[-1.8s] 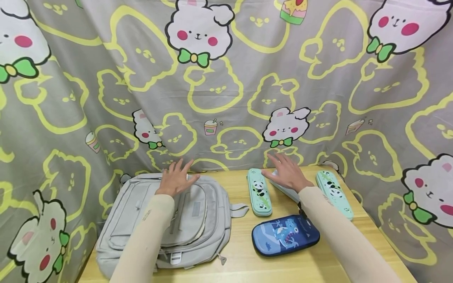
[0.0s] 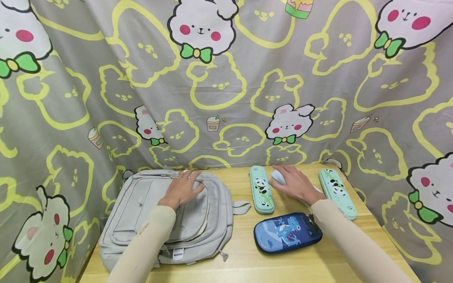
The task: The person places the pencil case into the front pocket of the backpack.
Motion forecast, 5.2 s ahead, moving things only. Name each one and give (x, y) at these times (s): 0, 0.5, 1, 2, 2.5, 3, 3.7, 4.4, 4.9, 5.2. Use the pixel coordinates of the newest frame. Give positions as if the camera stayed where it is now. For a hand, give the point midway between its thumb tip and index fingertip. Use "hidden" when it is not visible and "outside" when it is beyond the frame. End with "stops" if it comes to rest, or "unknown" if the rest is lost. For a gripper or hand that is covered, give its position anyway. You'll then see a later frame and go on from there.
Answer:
left hand: (202, 179) (203, 185) (206, 192) (206, 204) (207, 207) (209, 211) (208, 212) (208, 211) (204, 209) (201, 206)
right hand: (273, 174) (274, 180) (278, 184) (284, 202) (286, 209) (286, 216) (286, 220) (287, 220) stops

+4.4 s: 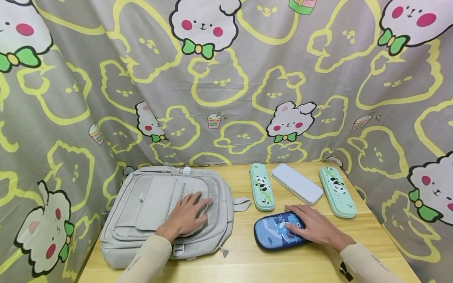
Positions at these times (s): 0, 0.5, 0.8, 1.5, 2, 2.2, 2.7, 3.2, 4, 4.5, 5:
left hand: (208, 208) (205, 206) (202, 203) (196, 201) (194, 200) (192, 200) (188, 201) (183, 199) (182, 198) (179, 196) (173, 195)
right hand: (287, 218) (288, 219) (289, 221) (292, 224) (292, 225) (292, 225) (293, 227) (293, 227) (295, 227) (295, 229) (297, 230)

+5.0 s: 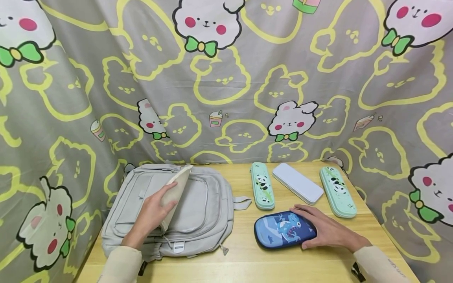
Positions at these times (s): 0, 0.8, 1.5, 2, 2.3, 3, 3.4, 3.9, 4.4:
blue dinosaur pencil case: (286, 230) (286, 229) (284, 226) (278, 221) (276, 220) (263, 213) (257, 209) (245, 207) (236, 206)
right hand: (297, 230) (297, 230) (295, 228) (290, 224) (288, 222) (276, 215) (268, 212) (256, 208) (247, 208)

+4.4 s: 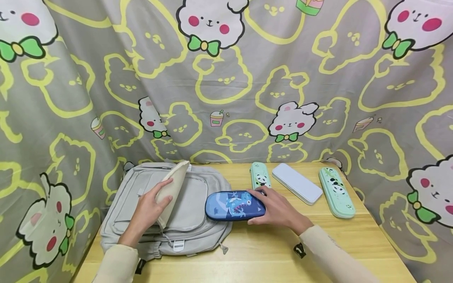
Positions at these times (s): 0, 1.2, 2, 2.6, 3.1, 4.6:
blue dinosaur pencil case: (236, 205) (217, 208) (206, 209) (198, 211) (192, 211) (185, 212)
right hand: (247, 207) (229, 210) (218, 210) (209, 211) (204, 212) (193, 212)

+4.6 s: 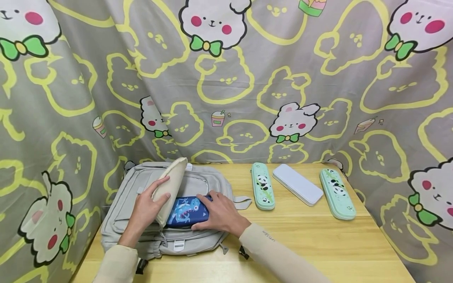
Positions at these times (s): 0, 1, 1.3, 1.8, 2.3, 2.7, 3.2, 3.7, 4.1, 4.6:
right hand: (194, 212) (199, 213) (202, 213) (207, 214) (209, 214) (206, 214) (201, 214) (197, 214) (194, 215) (191, 214)

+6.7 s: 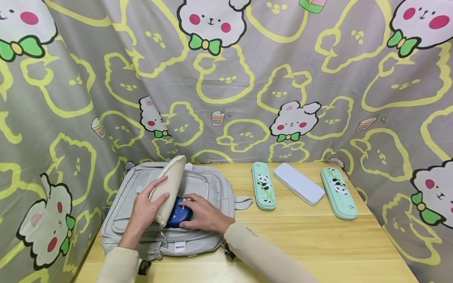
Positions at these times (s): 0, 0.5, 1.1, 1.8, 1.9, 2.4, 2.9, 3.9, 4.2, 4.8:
right hand: (178, 216) (176, 216) (175, 216) (184, 213) (186, 213) (198, 211) (210, 208) (236, 201) (241, 200) (250, 197)

